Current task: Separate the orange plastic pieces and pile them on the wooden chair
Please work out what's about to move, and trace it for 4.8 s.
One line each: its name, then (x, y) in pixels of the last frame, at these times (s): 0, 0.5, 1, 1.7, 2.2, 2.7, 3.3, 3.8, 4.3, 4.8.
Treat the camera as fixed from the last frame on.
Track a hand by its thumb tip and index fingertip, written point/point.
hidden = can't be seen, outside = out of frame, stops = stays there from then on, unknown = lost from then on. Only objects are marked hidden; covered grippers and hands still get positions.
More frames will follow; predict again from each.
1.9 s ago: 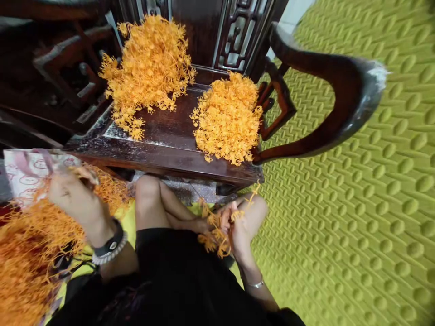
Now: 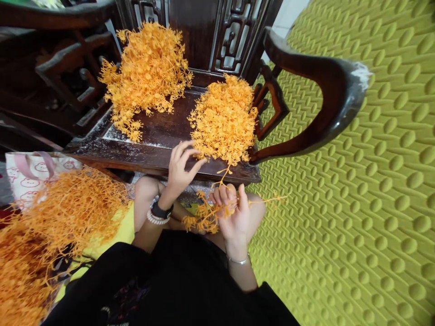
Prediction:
branched orange plastic sprig: (216, 211) (222, 209) (241, 214) (240, 214) (239, 216) (241, 215) (237, 215) (211, 206) (195, 202) (192, 216)
left hand: (203, 161)/(200, 155) (201, 168)/(201, 156) (206, 163)/(202, 147) (208, 191)/(203, 184) (201, 196)/(200, 193) (197, 167)/(201, 165) (200, 148)/(204, 147) (205, 206)/(203, 194) (185, 188)/(183, 188) (179, 192)/(179, 188)
right hand: (242, 181)/(232, 201) (252, 183)/(239, 200) (284, 196)/(264, 212) (282, 198)/(261, 213) (273, 198)/(255, 214) (276, 201)/(255, 216) (266, 195)/(248, 209) (240, 188)/(222, 179) (215, 197)/(210, 192) (217, 200)/(209, 199)

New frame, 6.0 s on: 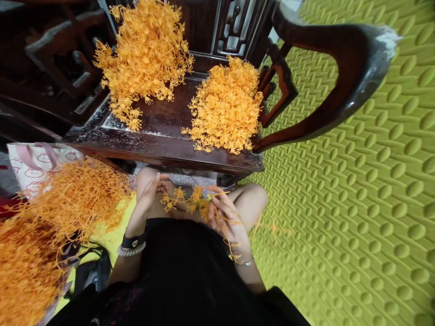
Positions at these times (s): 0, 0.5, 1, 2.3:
branched orange plastic sprig: (207, 205) (200, 214) (203, 205) (200, 206)
left hand: (162, 173)/(168, 177) (183, 199)/(192, 212) unknown
right hand: (214, 197)/(208, 190) (201, 209)/(193, 212) (189, 226)/(189, 223) (210, 191)/(215, 195)

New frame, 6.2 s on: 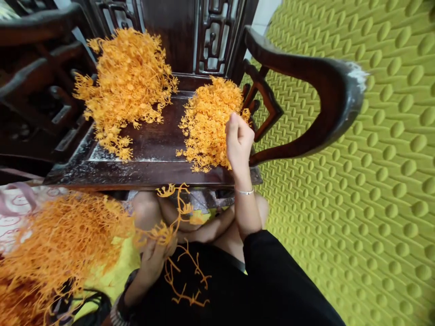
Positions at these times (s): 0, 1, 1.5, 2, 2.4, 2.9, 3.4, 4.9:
branched orange plastic sprig: (173, 235) (167, 244) (181, 238) (176, 247) (182, 252) (184, 260) (180, 261) (197, 261)
small orange plastic floret: hidden hidden hidden hidden (205, 193) (267, 214) (296, 207) hidden
left hand: (165, 234)/(163, 254) (166, 228)/(164, 252) (189, 234)/(184, 253) (170, 217)/(177, 227) (193, 232)/(191, 258) (197, 248)/(190, 278) (180, 239)/(175, 269) (199, 246)/(198, 265)
right hand: (233, 116)/(232, 139) (222, 254)/(177, 191) (190, 204)/(183, 221) (163, 248)/(172, 231) (207, 191)/(210, 209) (302, 205)/(258, 222) (315, 158)/(276, 186) (198, 216)/(207, 228)

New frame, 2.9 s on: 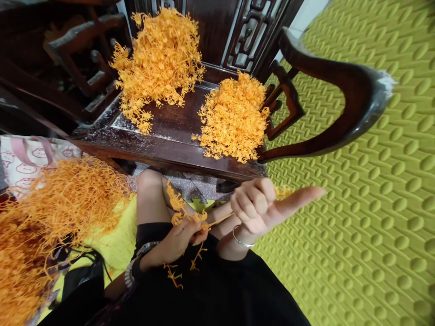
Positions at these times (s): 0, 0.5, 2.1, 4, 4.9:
branched orange plastic sprig: (190, 226) (184, 230) (202, 229) (177, 239) (166, 215)
small orange plastic floret: (280, 192) (309, 188) hidden hidden hidden
handful of orange plastic florets: hidden hidden (219, 186) (266, 178) (271, 107)
left hand: (204, 218)/(193, 242) (187, 211)/(177, 236) (204, 219)/(200, 236) (168, 228)/(154, 252) (164, 197)/(161, 214)
right hand: (318, 184)/(270, 200) (339, 144)/(293, 171) (213, 188)/(215, 204) (342, 127)/(305, 165) (291, 89)/(278, 89)

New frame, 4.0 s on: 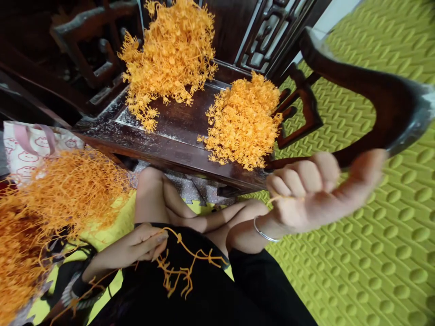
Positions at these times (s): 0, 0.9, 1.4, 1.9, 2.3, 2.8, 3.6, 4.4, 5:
branched orange plastic sprig: (173, 249) (164, 222) hidden hidden hidden hidden hidden hidden hidden
handful of orange plastic florets: (277, 197) (284, 115) hidden hidden hidden hidden hidden hidden hidden
left hand: (164, 237)/(148, 262) (162, 202)/(159, 220) (68, 202)/(68, 205) (96, 186)/(90, 186) (100, 184)/(88, 181) unknown
right hand: (381, 153)/(326, 190) (310, 98)/(294, 96) (268, 110)/(290, 91) (247, 98)/(263, 81) (179, 107)/(186, 81) (148, 79)/(155, 51) (122, 107)/(136, 88) (167, 137)/(163, 133) (171, 151)/(168, 152)

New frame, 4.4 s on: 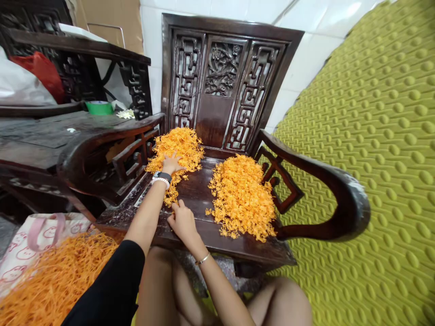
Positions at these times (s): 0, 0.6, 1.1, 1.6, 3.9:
tangled bunch of orange plastic sprigs: (175, 156) (175, 158) (172, 162) (174, 168) (159, 149)
right hand: (175, 215)/(171, 210) (180, 231)/(176, 232) (180, 241)/(178, 245) (163, 208)/(176, 192) (147, 171)/(156, 142)

